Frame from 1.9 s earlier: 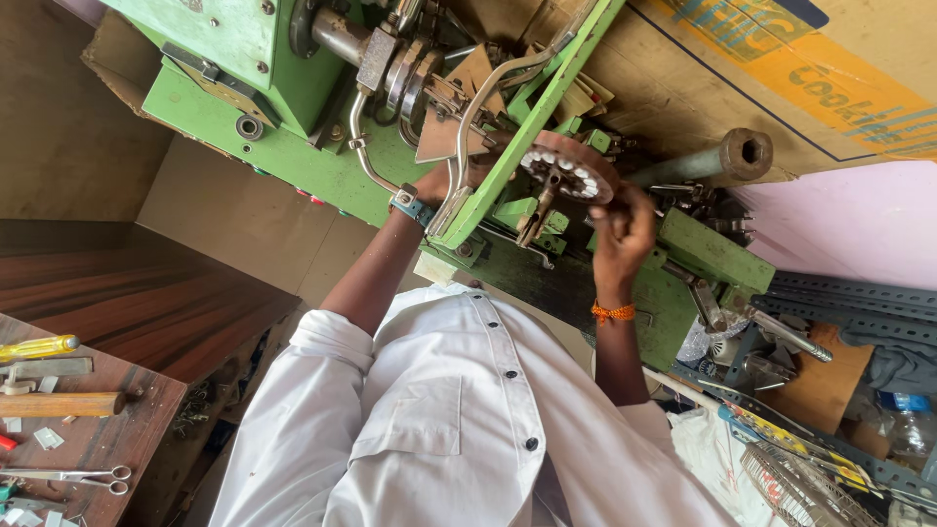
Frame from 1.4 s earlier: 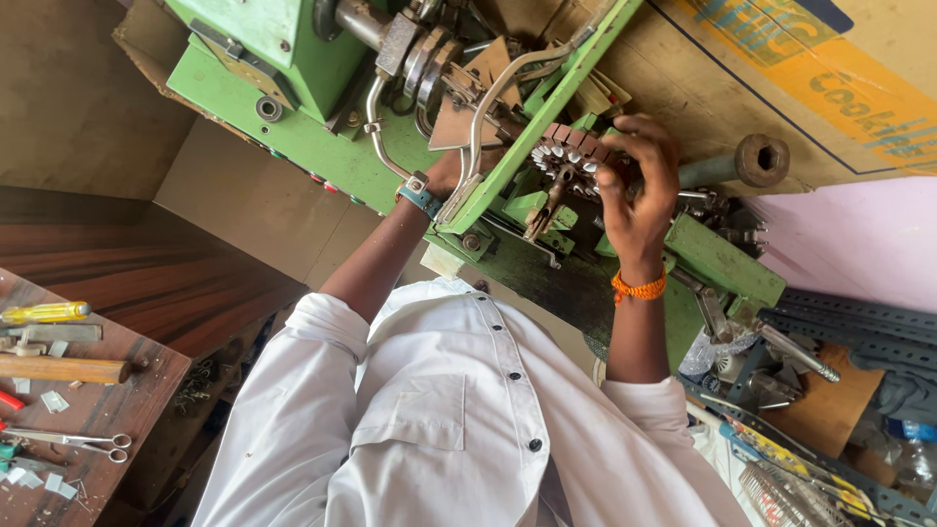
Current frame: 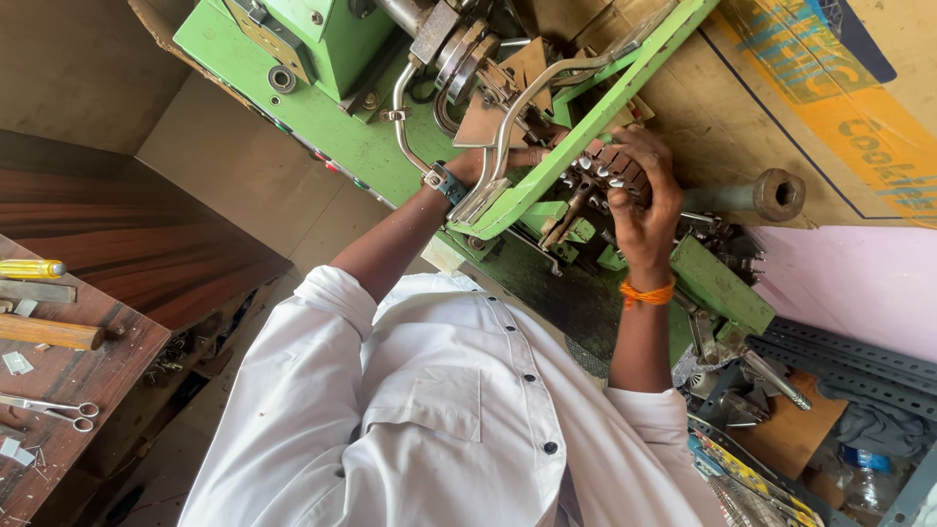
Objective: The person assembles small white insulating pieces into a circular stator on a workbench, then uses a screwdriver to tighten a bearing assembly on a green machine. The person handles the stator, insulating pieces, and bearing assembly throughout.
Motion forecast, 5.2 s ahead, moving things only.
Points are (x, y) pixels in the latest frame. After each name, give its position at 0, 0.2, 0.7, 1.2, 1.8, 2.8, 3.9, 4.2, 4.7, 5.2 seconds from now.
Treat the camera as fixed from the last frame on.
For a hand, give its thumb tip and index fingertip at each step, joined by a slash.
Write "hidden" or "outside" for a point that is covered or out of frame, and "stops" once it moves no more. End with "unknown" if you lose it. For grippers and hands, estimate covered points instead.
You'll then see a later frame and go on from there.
circular stator with white insulating pieces: (609, 168) (610, 164) (586, 151) (570, 141) (583, 142) (570, 136) (568, 149) stops
steel lever handle: (776, 379) (776, 379) (776, 379) (776, 379) (776, 379) (776, 379) (692, 400) (684, 396) (674, 392) (661, 381)
left hand: (546, 156)/(555, 154) (545, 160)/(550, 163) (546, 166)/(537, 111) (550, 165)/(541, 110) (559, 168)/(558, 115) (546, 136)/(548, 141) (416, 272)/(437, 265) (573, 286)/(593, 270) (598, 242)/(597, 218) (615, 222)/(618, 211)
right hand: (613, 185)/(617, 143) (607, 174)/(609, 141) (599, 168)/(611, 138) (613, 163)/(618, 133) (628, 171)/(633, 147) (705, 221)/(707, 199) (723, 427)/(691, 438) (710, 422)/(672, 423) (691, 409)/(657, 410) (661, 397)/(641, 389)

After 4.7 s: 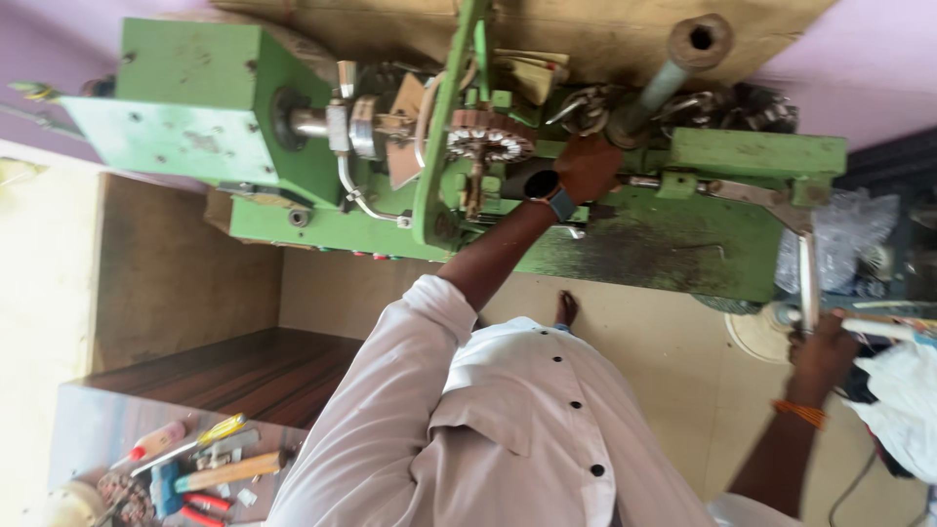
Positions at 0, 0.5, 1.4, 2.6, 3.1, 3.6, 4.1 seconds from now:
steel lever handle: (808, 284) (783, 280) (771, 210) hidden hidden (779, 274) (779, 274)
round metal bearing assembly with shiny tab: (583, 111) (583, 111) (583, 111) (577, 107) (571, 79) (629, 261) (629, 248)
left hand: (622, 185)/(605, 165) (626, 158)/(620, 146) (451, 216)/(457, 203) (476, 314)/(473, 309) (469, 335)/(460, 329) (474, 314)/(469, 311) (540, 302)/(536, 289)
right hand: (847, 293)/(811, 313) (802, 297)/(774, 300) (785, 201)/(772, 202) (566, 111)/(565, 84) (556, 75)/(576, 64) (620, 265)/(617, 249) (690, 85)/(762, 49)

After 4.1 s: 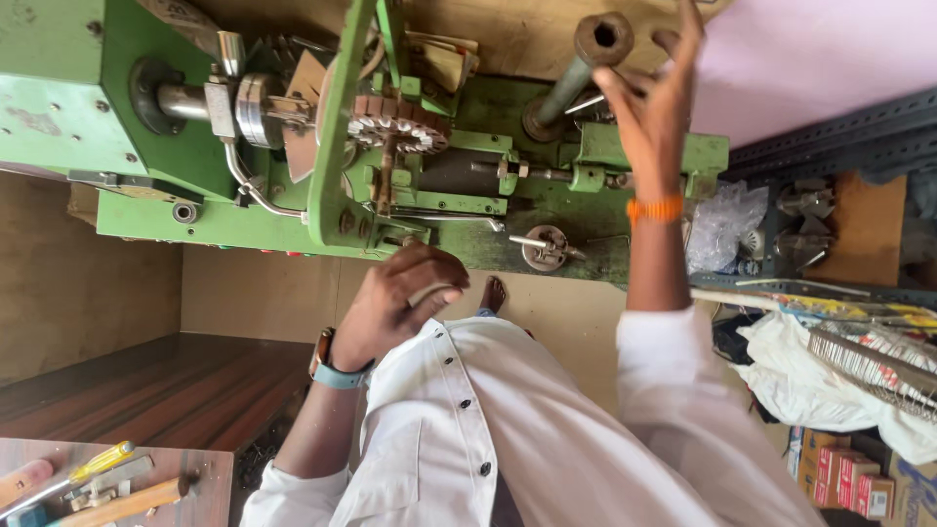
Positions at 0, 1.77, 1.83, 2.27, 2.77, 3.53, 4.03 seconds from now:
silver ring wrench: (451, 220) hidden hidden (470, 249) (483, 76) (447, 97) hidden
left hand: (455, 299)/(451, 286) (456, 186)/(462, 160) (447, 193)/(446, 167) (508, 321)/(538, 324) (294, 275)/(311, 271) (231, 345)/(280, 308) (218, 375)/(267, 328)

